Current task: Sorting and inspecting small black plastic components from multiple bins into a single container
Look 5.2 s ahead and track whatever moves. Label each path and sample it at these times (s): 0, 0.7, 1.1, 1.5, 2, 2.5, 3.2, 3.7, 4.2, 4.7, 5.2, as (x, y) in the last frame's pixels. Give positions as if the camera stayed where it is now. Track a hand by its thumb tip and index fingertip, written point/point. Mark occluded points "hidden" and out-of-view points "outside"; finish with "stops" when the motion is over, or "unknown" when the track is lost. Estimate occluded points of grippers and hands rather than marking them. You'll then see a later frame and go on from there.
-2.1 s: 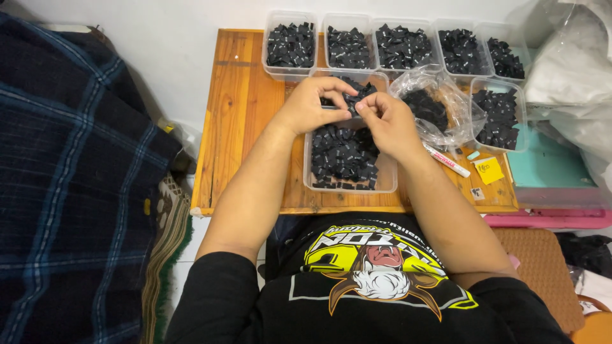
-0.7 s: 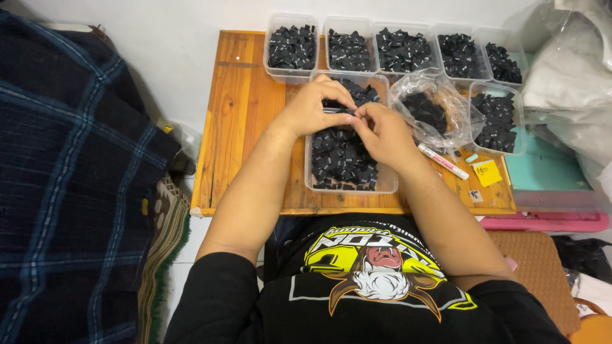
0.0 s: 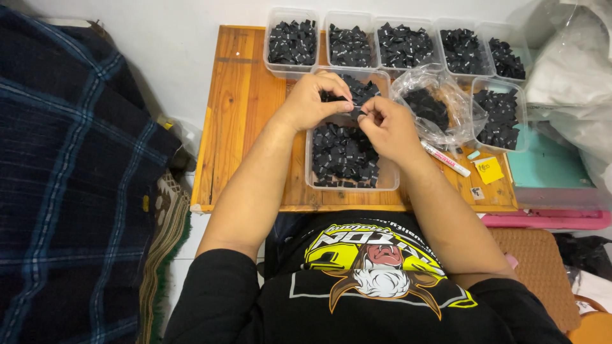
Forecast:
left hand: (352, 110)/(350, 104) (354, 111)/(351, 107) (355, 101)/(353, 106) (351, 103)/(352, 99) (342, 87)/(346, 73) (353, 114)/(354, 105) (350, 111)/(352, 104) (347, 99)/(348, 98) (350, 94)/(352, 87) (355, 116)/(354, 106) (350, 103)/(349, 98)
right hand: (360, 119)/(361, 118) (358, 114)/(359, 113) (365, 106)/(364, 110) (360, 110)/(363, 108) (349, 148)/(353, 138) (358, 114)/(357, 111) (359, 112)/(360, 110) (357, 117)/(358, 114) (354, 115)/(357, 118) (361, 109)/(356, 116) (349, 123)/(350, 118)

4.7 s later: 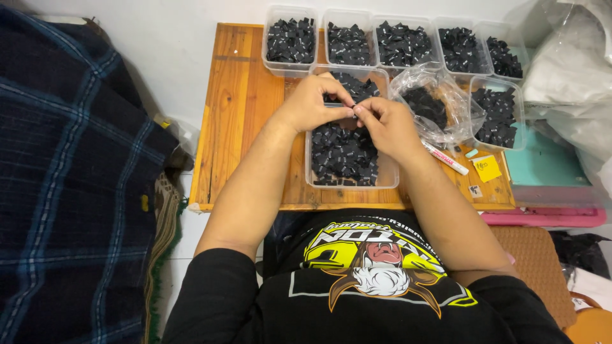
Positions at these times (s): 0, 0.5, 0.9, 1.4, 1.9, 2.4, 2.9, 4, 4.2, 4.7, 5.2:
left hand: (354, 115)/(352, 105) (349, 102)/(347, 97) (343, 86)/(340, 89) (352, 106)/(353, 96) (352, 115)/(350, 106) (350, 107)/(351, 104) (348, 93)/(347, 94) (339, 80)/(340, 66) (341, 82)/(345, 67) (348, 91)/(349, 91) (353, 111)/(352, 101)
right hand: (360, 108)/(354, 115) (347, 122)/(349, 117) (349, 144)/(353, 140) (353, 122)/(353, 118) (358, 112)/(357, 109) (352, 125)/(358, 123) (345, 129)/(350, 128) (339, 141)/(352, 136) (342, 155)/(344, 133) (347, 147)/(349, 143) (358, 111)/(356, 112)

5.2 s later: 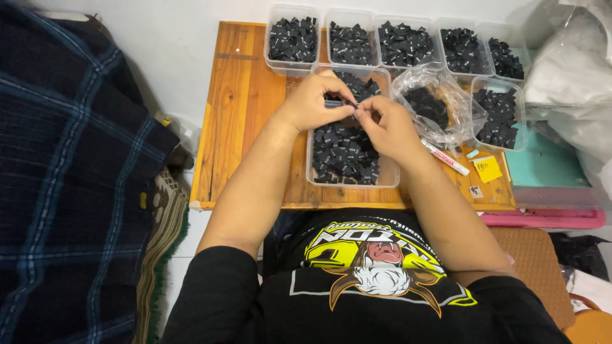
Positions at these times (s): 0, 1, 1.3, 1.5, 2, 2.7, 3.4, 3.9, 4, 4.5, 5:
small black piece: (356, 107) (355, 105) (353, 94) (352, 91) hidden hidden hidden hidden hidden hidden hidden
small black piece: hidden hidden hidden hidden hidden (352, 116) (355, 108) (348, 92) (345, 89) hidden hidden
left hand: (354, 111)/(354, 101) (352, 104)/(355, 96) (349, 97)/(353, 89) (349, 96)/(351, 88) (345, 89)/(346, 86) (351, 101)/(352, 96) (353, 113)/(355, 106) (346, 94)/(350, 87) (344, 92)/(348, 85) (341, 93)/(347, 89) (353, 122)/(357, 106)
right hand: (359, 111)/(358, 111) (362, 108)/(360, 112) (359, 118)/(357, 120) (349, 138)/(355, 134) (346, 143)/(355, 140) (352, 124)/(353, 123) (355, 115)/(357, 116) (348, 128)/(353, 126) (347, 130)/(351, 126) (347, 137)/(349, 132) (355, 113)/(354, 108)

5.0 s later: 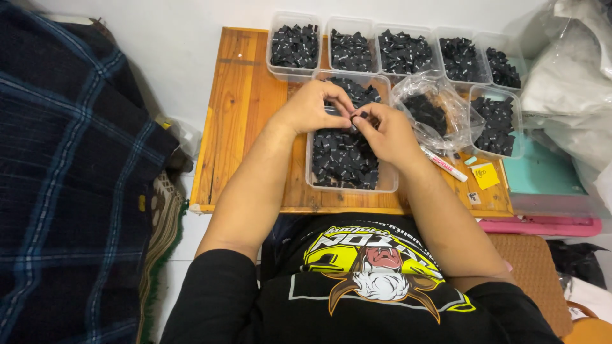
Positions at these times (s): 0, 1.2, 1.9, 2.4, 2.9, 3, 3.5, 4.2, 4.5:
left hand: (353, 128)/(357, 112) (349, 111)/(350, 104) (346, 96)/(349, 88) (356, 124)/(356, 109) (343, 96)/(343, 85) (340, 91)/(338, 83) (340, 95)/(343, 96) (346, 125)/(345, 116) (344, 118)/(344, 115)
right hand: (355, 119)/(354, 114) (354, 130)/(361, 107) (353, 122)/(361, 113) (358, 112)/(365, 103) (359, 126)/(356, 116) (347, 138)/(350, 131) (350, 151)/(350, 145) (356, 123)/(356, 124) (352, 129)/(356, 129)

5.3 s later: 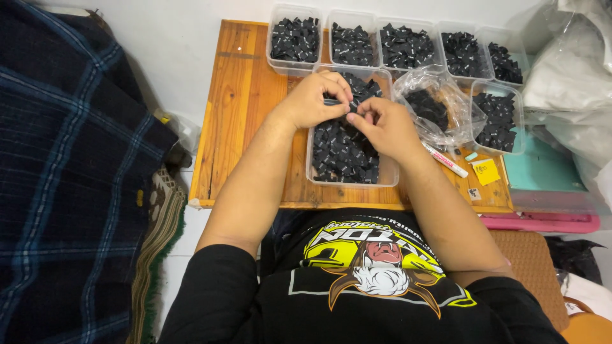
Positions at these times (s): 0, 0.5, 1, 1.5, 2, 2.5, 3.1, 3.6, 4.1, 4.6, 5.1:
left hand: (350, 112)/(348, 109) (346, 103)/(345, 97) (340, 80)/(342, 75) (350, 114)/(353, 103) (352, 114)/(351, 105) (347, 86)/(342, 94) (350, 100)/(347, 101) (334, 109)/(343, 113) (338, 109)/(344, 117) (355, 128)/(345, 121) (352, 122)/(346, 118)
right hand: (353, 119)/(358, 116) (354, 122)/(352, 117) (350, 142)/(351, 140) (356, 115)/(355, 115) (352, 123)/(356, 119) (346, 140)/(349, 136) (349, 136)/(346, 135) (349, 136)/(341, 131) (344, 142)/(340, 137) (354, 116)/(352, 114) (353, 115)/(355, 116)

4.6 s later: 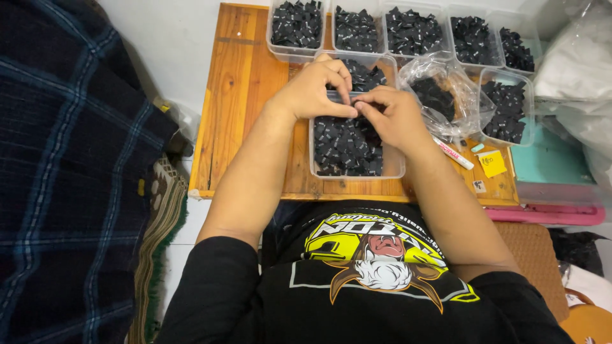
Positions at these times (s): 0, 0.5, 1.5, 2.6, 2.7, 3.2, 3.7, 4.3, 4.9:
left hand: (357, 116)/(347, 109) (354, 110)/(348, 106) (352, 84)/(348, 86) (351, 101)/(342, 103) (350, 102)/(343, 102) (350, 98)/(347, 97) (351, 100)/(352, 99) (343, 70)/(342, 68) (349, 99)/(346, 99)
right hand: (357, 104)/(354, 101) (356, 103)/(357, 105) (350, 112)/(366, 94) (357, 105)/(355, 100) (358, 102)/(354, 98) (359, 102)/(355, 98) (359, 102)/(364, 90) (354, 128)/(351, 110) (355, 105)/(367, 96)

